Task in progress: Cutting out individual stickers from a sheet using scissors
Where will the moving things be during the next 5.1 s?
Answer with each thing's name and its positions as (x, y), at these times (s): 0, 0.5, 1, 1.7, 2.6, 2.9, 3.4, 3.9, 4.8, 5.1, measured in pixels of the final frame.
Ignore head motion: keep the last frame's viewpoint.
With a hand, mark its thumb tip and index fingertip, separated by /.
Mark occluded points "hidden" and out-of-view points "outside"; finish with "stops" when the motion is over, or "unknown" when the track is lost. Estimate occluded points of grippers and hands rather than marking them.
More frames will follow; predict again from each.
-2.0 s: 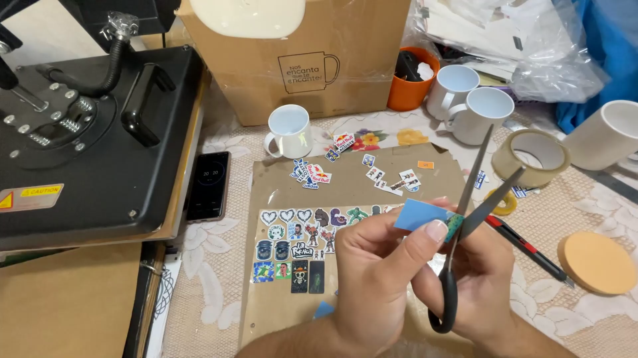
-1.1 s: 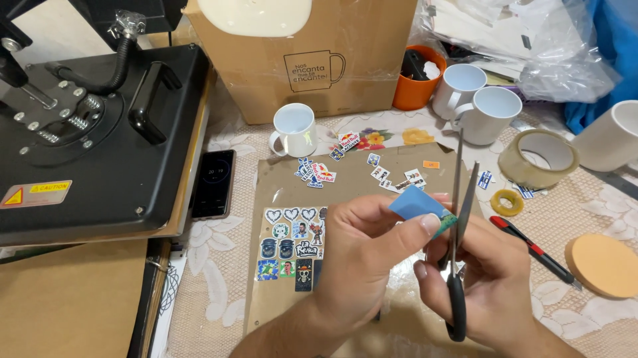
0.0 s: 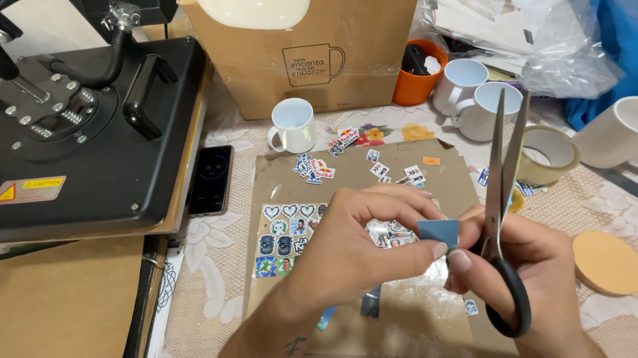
black-handled scissors: (493, 227) (479, 235) (463, 239) (464, 245) (530, 248) (523, 225) (550, 235) (464, 236) (467, 244) (476, 252)
blue and green sticker: (439, 234) (443, 230) (445, 234) (435, 231) (448, 250) (448, 245) (451, 222) (434, 219) (422, 212) (424, 216)
left hand: (442, 248)/(435, 248) (444, 223)/(448, 218) (448, 223)/(442, 227) (440, 222)/(434, 226) (449, 256)/(438, 257) (460, 249)/(449, 247) (468, 226)/(477, 220) (447, 220)/(456, 211) (436, 217)/(446, 208) (442, 223)/(447, 214)
right hand: (452, 253)/(463, 254) (433, 257)/(437, 246) (429, 260)/(436, 254) (431, 260)/(446, 266) (486, 289)/(493, 274) (463, 261)/(491, 257) (475, 242)/(503, 250) (420, 260)/(435, 263) (436, 269)/(451, 274) (447, 278)/(465, 286)

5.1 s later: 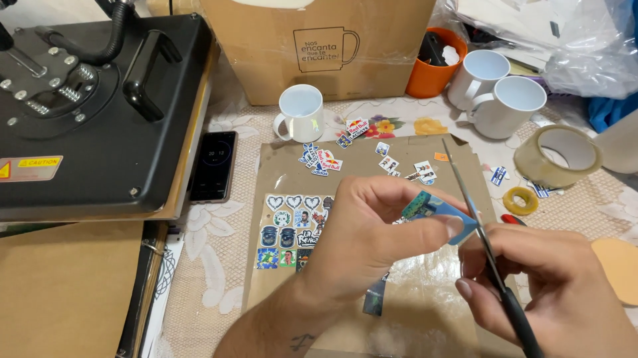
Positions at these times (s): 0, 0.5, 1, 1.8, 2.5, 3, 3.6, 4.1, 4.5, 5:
black-handled scissors: (489, 256) (499, 267) (560, 225) (489, 241) (490, 243) (498, 258) (504, 262) (535, 253) (565, 297) (461, 306)
blue and green sticker: (440, 217) (442, 223) (472, 231) (478, 236) (472, 231) (461, 235) (458, 240) (336, 327) (335, 325) (333, 323)
left hand: (460, 225)/(464, 215) (459, 236)/(468, 228) (482, 247)/(469, 236) (472, 232)/(458, 228) (467, 226)/(459, 225) (461, 236)/(448, 230) (460, 239)/(445, 234) (338, 332)/(328, 328) (354, 288)/(355, 277) (348, 277)/(354, 266)
right hand: (457, 282)/(477, 291) (469, 289)/(483, 296) (483, 257)/(521, 257) (446, 261)/(448, 252) (451, 263)/(468, 273) (467, 286)/(484, 291) (483, 289)/(493, 297) (507, 313)/(525, 313) (538, 341)/(548, 338) (436, 334)/(444, 333)

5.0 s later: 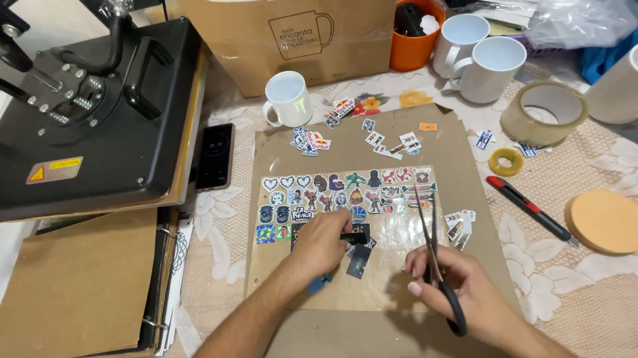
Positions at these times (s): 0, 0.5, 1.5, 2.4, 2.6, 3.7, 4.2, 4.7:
black-handled scissors: (433, 259) (391, 223) (420, 182) (419, 177) (421, 180) (441, 199) (452, 208) (480, 165)
black sticker with green design: (354, 236) (356, 228) (393, 178) (398, 177) (396, 177) (383, 180) (382, 183) (395, 191)
left hand: (340, 246)/(344, 235) (356, 235)/(349, 229) (396, 161)/(397, 165) (402, 158)/(407, 165) (402, 156)/(409, 158) (397, 160)/(399, 164) (396, 168)/(396, 172) (401, 190)/(401, 192)
right hand: (409, 284)/(418, 284) (371, 245)/(383, 241) (380, 234)/(397, 197) (372, 228)/(383, 159) (375, 228)/(387, 162) (401, 248)/(428, 222) (416, 258)/(434, 228) (425, 203)/(448, 197)

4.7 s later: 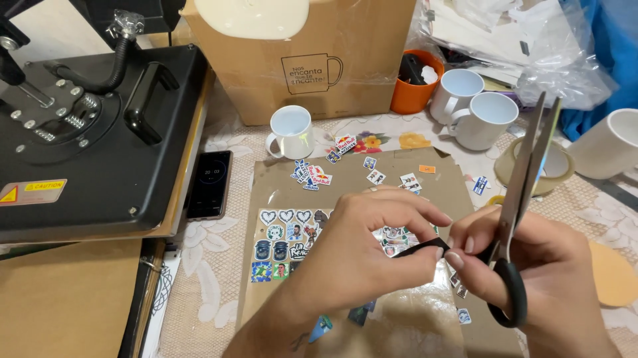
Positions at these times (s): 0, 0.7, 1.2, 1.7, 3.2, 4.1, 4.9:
black-handled scissors: (506, 227) (465, 240) (466, 235) (464, 234) (467, 248) (460, 244) (476, 257)
black sticker with green design: (423, 248) (431, 219) (433, 217) (432, 216) (416, 212) (417, 208) (420, 213)
left hand: (435, 250)/(436, 253) (449, 223)/(456, 209) (451, 220)/(458, 209) (451, 219)/(459, 209) (437, 221)/(445, 207) (438, 214)/(446, 204) (441, 225)/(445, 217)
right hand: (450, 260)/(474, 256) (420, 260)/(428, 258) (427, 253)/(428, 227) (431, 250)/(432, 242) (438, 277)/(456, 285) (423, 270)/(438, 275) (453, 284)/(467, 298)

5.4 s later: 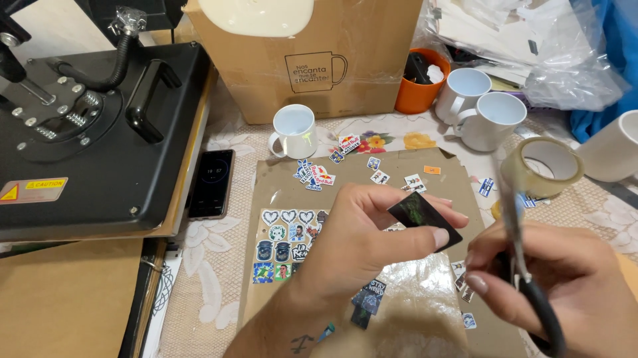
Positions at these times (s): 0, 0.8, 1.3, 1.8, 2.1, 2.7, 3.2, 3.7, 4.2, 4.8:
black-handled scissors: (516, 244) (467, 245) (468, 235) (469, 236) (471, 246) (484, 270) (524, 232) (529, 229) (468, 236) (469, 235)
black sticker with green design: (425, 221) (438, 234) (443, 237) (440, 236) (433, 238) (422, 246) (440, 246) (440, 220) (432, 215) (435, 216)
left hand: (447, 237)/(459, 224) (445, 221)/(448, 221) (455, 222)/(456, 224) (450, 222)/(448, 225) (447, 227)/(439, 226) (443, 241)/(435, 241) (444, 253)/(437, 258) (459, 223)/(467, 213) (449, 215)/(453, 209) (453, 217)/(455, 213)
right hand: (467, 274)/(479, 274) (426, 264)/(435, 260) (439, 264)/(440, 249) (445, 266)/(446, 257) (441, 266)/(445, 268) (460, 289)/(470, 295) (467, 264)/(485, 259) (458, 253)/(484, 253) (421, 254)/(441, 262) (429, 251)/(444, 257)

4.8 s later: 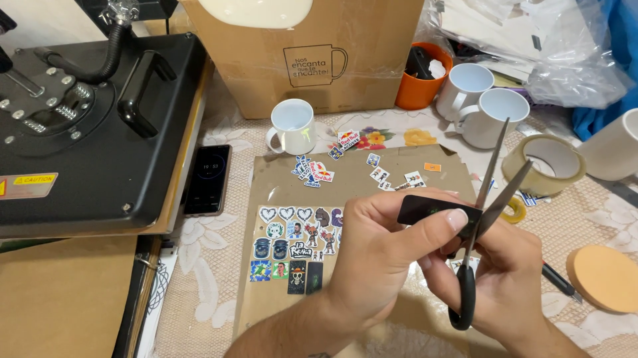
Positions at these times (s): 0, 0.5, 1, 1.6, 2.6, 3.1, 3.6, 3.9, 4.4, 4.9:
black-handled scissors: (473, 235) (474, 242) (479, 261) (528, 251) (548, 280) (545, 272) (549, 221) (505, 233) (492, 231) (490, 228)
black sticker with green design: (440, 216) (431, 214) (422, 218) (413, 247) (328, 327) (328, 327) hidden hidden hidden hidden
black pirate skull sticker: hidden hidden (366, 275) (366, 275) (366, 275) (381, 241) (477, 212) (463, 223) (471, 232) (470, 231)
left hand: (458, 217)/(460, 213) (451, 221)/(456, 204) (445, 229)/(447, 218) (436, 272)/(426, 255) (347, 279)/(350, 260) (379, 245)/(392, 240) (492, 230)/(497, 212) (470, 211)/(481, 207) (477, 220)/(482, 216) (476, 218)/(480, 221)
right hand: (431, 251)/(446, 257) (445, 264)/(460, 271) (459, 286)/(473, 294) (480, 283)/(511, 293) (502, 307)/(533, 322) (496, 319)/(513, 300) (482, 239)/(517, 227) (444, 267)/(466, 243) (451, 251)/(457, 240) (461, 257)/(454, 227)

